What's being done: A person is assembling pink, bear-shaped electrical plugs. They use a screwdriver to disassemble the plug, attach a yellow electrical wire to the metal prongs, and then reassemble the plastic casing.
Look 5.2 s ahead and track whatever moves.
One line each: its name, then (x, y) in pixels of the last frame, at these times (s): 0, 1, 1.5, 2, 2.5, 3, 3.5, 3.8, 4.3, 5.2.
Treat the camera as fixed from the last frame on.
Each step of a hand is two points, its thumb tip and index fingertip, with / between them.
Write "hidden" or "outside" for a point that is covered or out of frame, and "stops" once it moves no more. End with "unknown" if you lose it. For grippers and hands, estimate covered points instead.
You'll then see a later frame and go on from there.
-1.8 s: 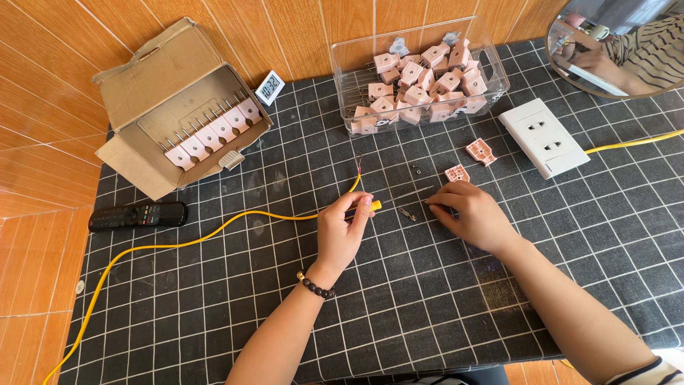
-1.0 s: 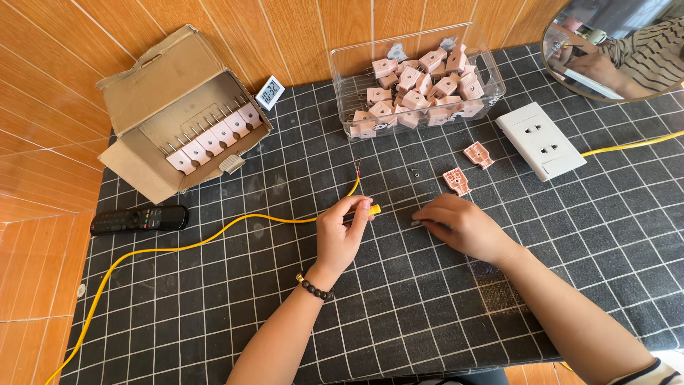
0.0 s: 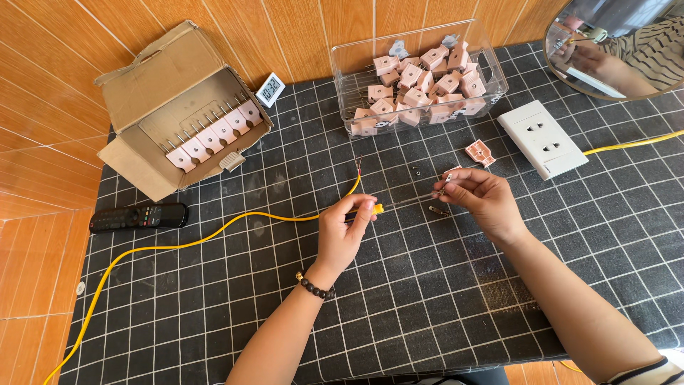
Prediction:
yellow and blue screwdriver: (379, 209) (382, 207) (384, 211) (389, 211) (385, 214) (388, 209) (388, 210) (388, 209) (392, 216) (411, 248)
left hand: (370, 201)/(376, 200) (384, 211)/(382, 203) (384, 214)/(385, 209) (384, 213)/(390, 205) (376, 207)/(384, 208) (383, 212)/(386, 199) (383, 210)/(389, 201) (386, 212)/(390, 200) (391, 218)/(392, 211) (348, 202)/(353, 189)

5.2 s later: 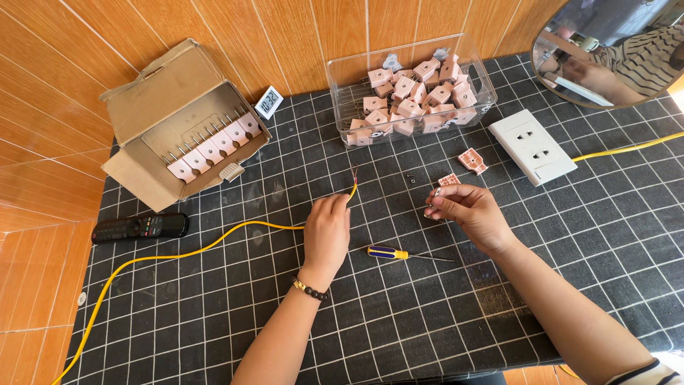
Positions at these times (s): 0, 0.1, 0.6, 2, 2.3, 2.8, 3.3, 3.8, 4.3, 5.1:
yellow and blue screwdriver: (403, 255) (403, 255) (403, 255) (403, 255) (403, 255) (403, 255) (408, 260) (381, 219) (370, 217) (373, 220)
yellow electrical wire: (200, 250) (201, 251) (206, 260) (215, 275) (215, 275) (218, 276) (237, 285) stops
metal plug prong: (433, 197) (433, 196) (436, 196) (420, 230) (420, 230) (417, 223) (429, 203) (430, 202) (427, 205) (426, 207)
left hand: (344, 210)/(349, 198) (343, 212)/(349, 199) (361, 223)/(363, 209) (397, 243)/(407, 234) (399, 245)/(409, 238) (400, 246)/(409, 237) (402, 264)/(400, 251) (374, 227)/(377, 213) (360, 214)/(366, 214) (368, 221)/(375, 215)
right hand: (434, 200)/(432, 195) (435, 200)/(432, 195) (437, 197)/(435, 194) (425, 227)/(419, 222) (423, 229)/(418, 224) (419, 221)/(414, 217) (433, 198)/(428, 194) (432, 199)/(429, 196) (429, 202)/(427, 199) (425, 206)/(422, 201)

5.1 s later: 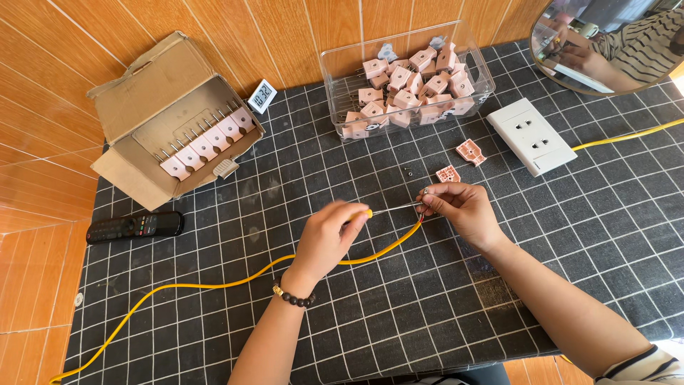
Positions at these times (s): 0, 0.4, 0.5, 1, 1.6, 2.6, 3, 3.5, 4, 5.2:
yellow and blue screwdriver: (369, 214) (380, 216) (371, 215) (360, 214) (364, 211) (368, 213) (380, 264) (378, 258) (376, 255) (381, 263)
metal plug prong: (423, 200) (415, 212) (419, 208) (423, 201) (423, 201) (430, 196) (431, 196) (417, 180) (410, 175) (424, 188)
metal plug prong: hidden hidden hidden hidden hidden hidden hidden (428, 211) (428, 209) (428, 196)
left hand: (364, 216)/(371, 209) (373, 222)/(380, 218) (366, 215)/(370, 212) (350, 202)/(355, 208) (357, 206)/(362, 204) (368, 218)/(372, 205) (401, 251)/(396, 241) (394, 247)/(396, 235) (389, 242)/(391, 231) (395, 253)/(397, 241)
right hand: (423, 198)/(419, 193) (415, 209)/(411, 204) (419, 205)/(416, 200) (425, 200)/(421, 195) (426, 199)/(422, 194) (431, 193)/(428, 190) (434, 190)/(430, 188) (435, 191)/(432, 184) (431, 213)/(433, 209) (433, 195)/(430, 191)

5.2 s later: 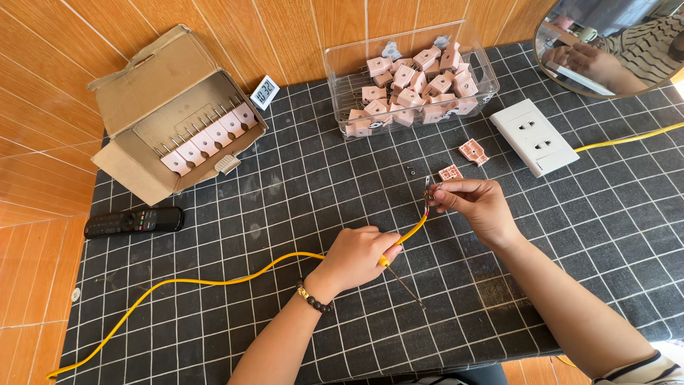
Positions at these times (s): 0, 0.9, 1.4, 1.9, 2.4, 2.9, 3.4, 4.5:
yellow and blue screwdriver: (384, 262) (382, 253) (375, 205) (373, 209) (373, 213) stops
left hand: (397, 252)/(400, 240) (396, 242)/(397, 229) (371, 214)/(370, 200) (367, 212)/(368, 207) (367, 212)/(376, 201) (371, 217)/(378, 205) (373, 218)/(381, 207) (370, 218)/(373, 212)

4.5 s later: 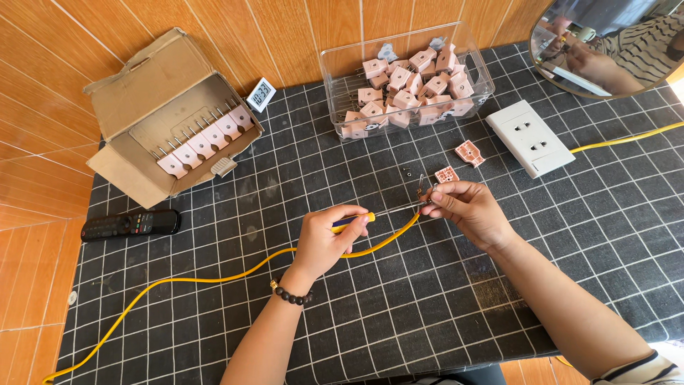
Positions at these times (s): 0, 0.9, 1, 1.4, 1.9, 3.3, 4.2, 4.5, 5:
yellow and blue screwdriver: (370, 217) (371, 223) (370, 221) (365, 211) (340, 204) stops
yellow electrical wire: (228, 279) (227, 278) (228, 279) (226, 279) (228, 280) (225, 305) (223, 316) stops
pink ribbed plug casing half: (446, 175) (446, 175) (446, 175) (446, 175) (446, 175) (426, 197) stops
left hand: (365, 220)/(368, 214) (366, 222)/(372, 221) (370, 225)/(375, 216) (365, 215)/(368, 203) (380, 231)/(380, 225) (396, 242)/(401, 237) (392, 244)/(397, 240) (396, 248)/(401, 244) (396, 249)/(401, 244)
right hand: (434, 194)/(429, 193) (428, 202)/(426, 201) (427, 203)/(425, 201) (426, 198)/(424, 196) (427, 199)/(424, 197) (427, 203)/(416, 181) (419, 206)/(412, 191) (424, 198)/(414, 189) (427, 194)/(414, 189)

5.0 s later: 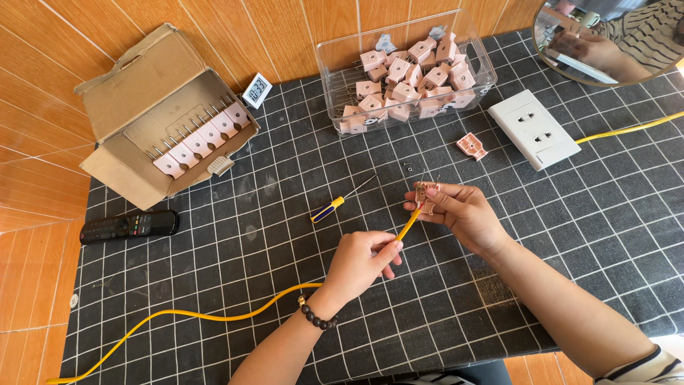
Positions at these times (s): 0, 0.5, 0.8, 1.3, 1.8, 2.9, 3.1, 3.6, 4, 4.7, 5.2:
yellow electrical wire: (224, 319) (227, 319) (226, 318) (221, 301) (218, 293) (219, 296) (220, 296) (220, 295) (222, 295) (221, 290) (221, 288)
metal plug prong: (420, 189) (418, 195) (414, 197) (399, 215) (393, 212) (391, 221) (391, 221) (389, 221) (394, 208) hidden hidden
metal plug prong: (435, 185) (434, 185) (431, 191) (414, 208) (410, 207) (401, 217) (399, 219) (398, 220) (402, 208) hidden hidden
pink ribbed plug casing half: (426, 196) (425, 198) (422, 202) (408, 216) (405, 215) (398, 231) (397, 233) (395, 233) (400, 218) (403, 226) (405, 232)
left hand: (397, 245)/(402, 240) (403, 251)/(408, 246) (406, 256)/(411, 251) (409, 237)/(414, 248) (401, 234)/(399, 244) (390, 221)/(391, 218) (388, 221)/(389, 218) (389, 219)/(390, 216) (393, 223)/(390, 209) (476, 171)/(470, 156) (453, 155)/(456, 150)
right hand: (427, 189)/(414, 184) (427, 191)/(412, 185) (422, 197)/(409, 189) (407, 210)/(394, 201) (401, 211)/(391, 205) (391, 222)/(378, 220) (389, 229)/(377, 225) (385, 235)/(376, 226) (390, 217)/(382, 213) (394, 220)/(394, 210) (392, 216)/(392, 224)

